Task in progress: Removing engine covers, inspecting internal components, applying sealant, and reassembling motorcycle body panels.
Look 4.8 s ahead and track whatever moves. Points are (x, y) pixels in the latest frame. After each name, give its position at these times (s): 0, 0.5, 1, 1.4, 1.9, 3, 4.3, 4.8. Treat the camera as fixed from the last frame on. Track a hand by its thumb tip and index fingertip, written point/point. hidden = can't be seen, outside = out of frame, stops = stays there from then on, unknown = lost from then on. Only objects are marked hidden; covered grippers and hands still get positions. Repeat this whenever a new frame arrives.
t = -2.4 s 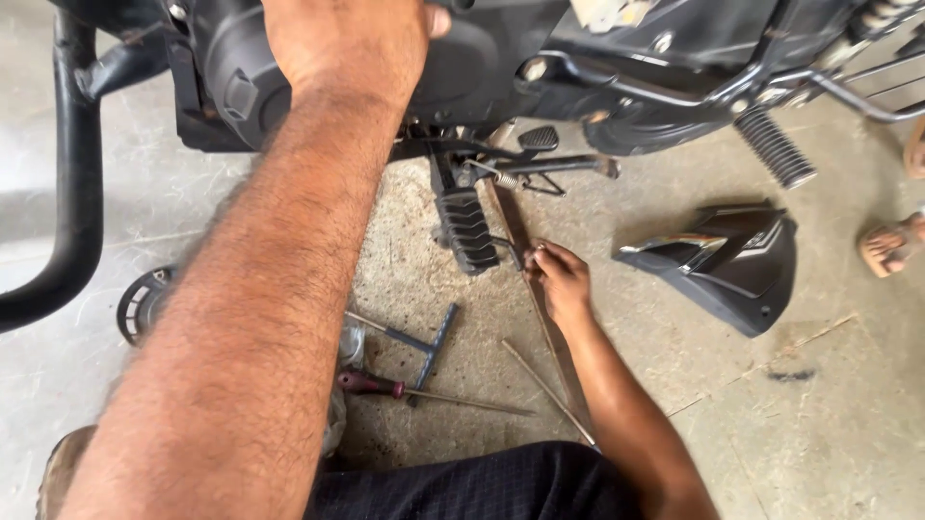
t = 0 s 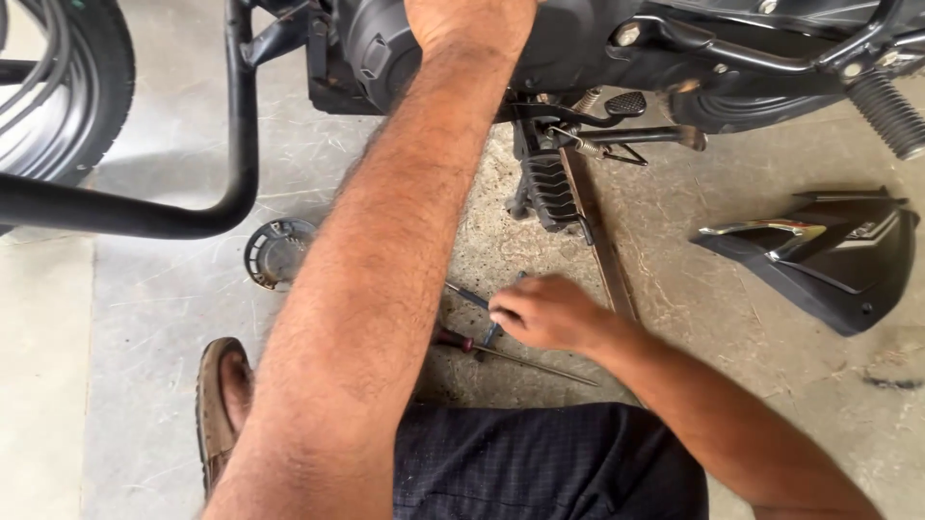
large blue T-handle socket wrench: (619, 369) (619, 369) (628, 369) (736, 374) (796, 280) (665, 217) (663, 245) (684, 216)
right hand: (501, 308)/(503, 313) (551, 290)/(551, 284) (648, 406)/(660, 401) (774, 396)/(742, 367) (799, 361)/(839, 319) (655, 281)/(677, 240) (661, 370)/(745, 319) (703, 306)/(674, 306)

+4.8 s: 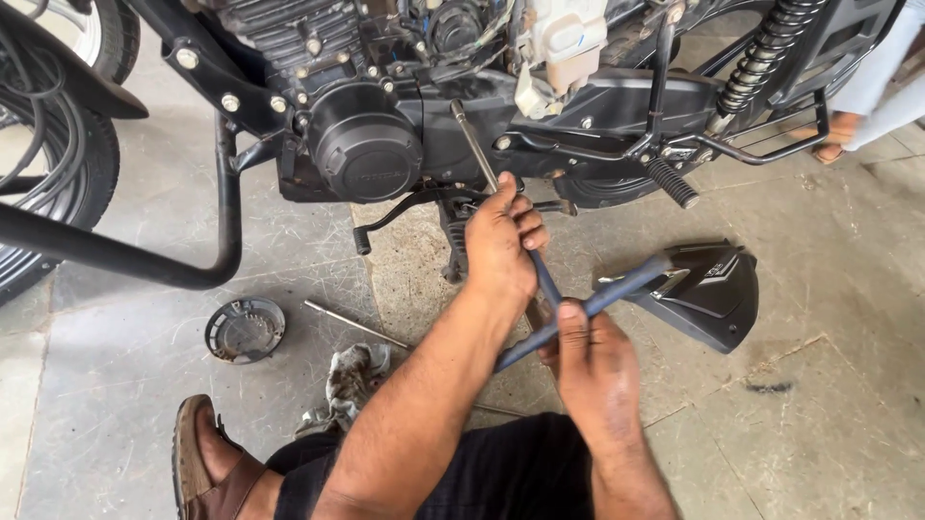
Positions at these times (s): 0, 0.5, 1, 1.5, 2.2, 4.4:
large blue T-handle socket wrench: (526, 243) (529, 235) (535, 225) (519, 233) (520, 252) (544, 272)
left hand: (506, 169)/(509, 192) (511, 169)/(516, 181) (509, 163)/(514, 158) (499, 188)/(511, 182) (442, 136)/(423, 56) unknown
right hand: (566, 309)/(554, 317) (565, 326)/(606, 291) (630, 314)/(656, 285) (560, 294)/(544, 337) (541, 296)/(537, 267) (566, 317)/(578, 302)

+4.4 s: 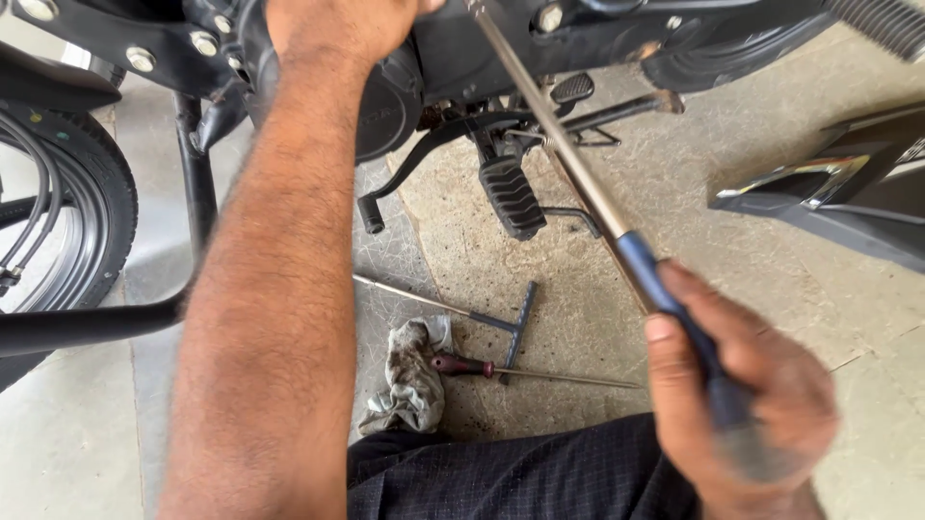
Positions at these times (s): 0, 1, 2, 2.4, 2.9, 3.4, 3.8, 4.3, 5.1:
large blue T-handle socket wrench: (622, 238) (575, 239) (595, 213) (586, 227) (585, 186) (595, 218) (592, 211) (611, 226) (609, 363)
right hand: (666, 317)/(689, 289) (592, 322)/(596, 256) (674, 293)/(622, 272) (644, 470)/(665, 440) (667, 334)/(627, 328) (759, 410)/(748, 379) (605, 350)/(659, 296) (669, 314)/(660, 257) (768, 361)/(795, 376)

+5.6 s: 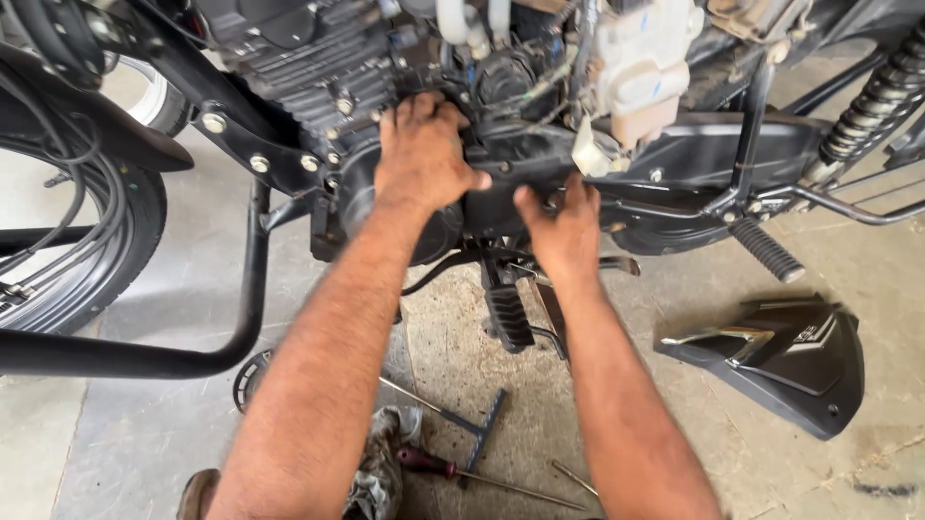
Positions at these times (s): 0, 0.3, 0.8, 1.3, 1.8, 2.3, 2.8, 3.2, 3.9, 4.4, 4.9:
large blue T-handle socket wrench: (578, 481) (578, 481) (578, 481) (578, 481) (578, 481) (578, 481) outside outside (538, 380) (577, 325) (560, 335)
right hand: (524, 193)/(559, 178) (503, 203)/(572, 175) (489, 184)/(579, 162) (489, 180)/(583, 161) (497, 184)/(585, 166) (676, 509)/(684, 487) outside outside/(761, 463) (595, 409)/(607, 355) (578, 500)/(566, 364) (568, 363)/(588, 344)

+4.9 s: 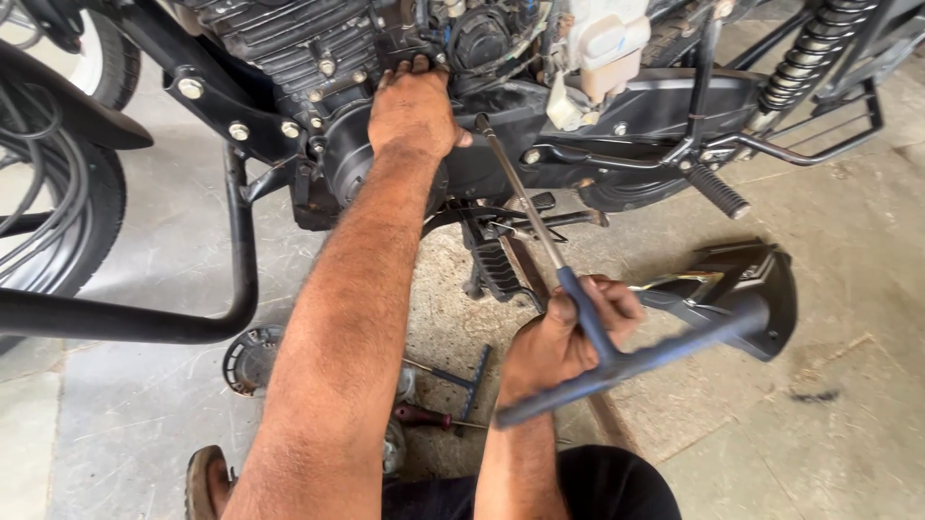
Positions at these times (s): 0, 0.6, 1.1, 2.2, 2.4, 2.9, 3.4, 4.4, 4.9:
large blue T-handle socket wrench: (562, 269) (555, 283) (546, 291) (562, 280) (581, 266) (569, 270) (573, 272) (546, 285) (566, 280)
left hand: (470, 146)/(438, 71) (468, 147)/(438, 70) (468, 147)/(437, 68) (467, 141)/(434, 90) (466, 142)/(436, 90) (472, 138)/(432, 74) (471, 139)/(431, 80) (476, 131)/(441, 70) (530, 179)/(508, 147)
right hand: (564, 300)/(580, 282) (557, 303)/(570, 295) (549, 312)/(567, 293) (557, 290)/(591, 269) (572, 273)/(591, 268) (554, 289)/(567, 263) (648, 391)/(586, 272) (556, 351)/(564, 319) (578, 344)/(572, 306)

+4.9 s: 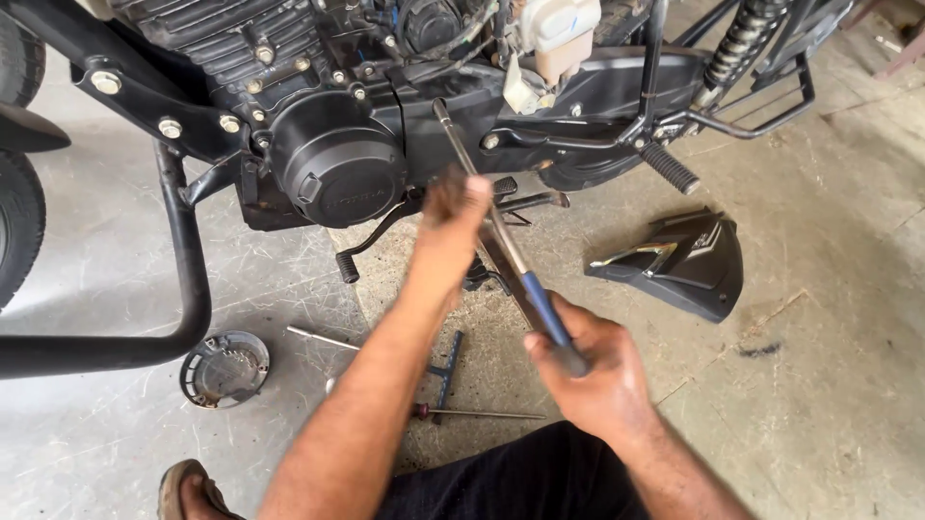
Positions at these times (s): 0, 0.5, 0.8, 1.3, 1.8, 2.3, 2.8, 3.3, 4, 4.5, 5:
large blue T-handle socket wrench: (525, 274) (551, 265) (532, 261) (539, 265) (537, 271) (527, 275) (529, 271) (546, 259) (533, 283) (526, 285) (539, 275)
left hand: (485, 169)/(460, 137) (506, 126)/(486, 137) (497, 117)/(489, 124) (493, 121)/(488, 125) (483, 124)/(478, 129) (527, 269)/(545, 253) (555, 243)/(540, 242) (559, 285)/(569, 254) (557, 259)/(537, 258) (556, 261)/(534, 245) (543, 256)/(531, 228)
right hand: (541, 331)/(534, 294) (582, 335)/(572, 273) (550, 331)/(549, 294) (566, 304)/(550, 287) (581, 327)/(654, 272) (596, 292)/(530, 283) (577, 387)/(646, 334) (636, 345)/(617, 407) (635, 406)/(638, 386) (604, 407)/(632, 366) (551, 372)/(589, 322)

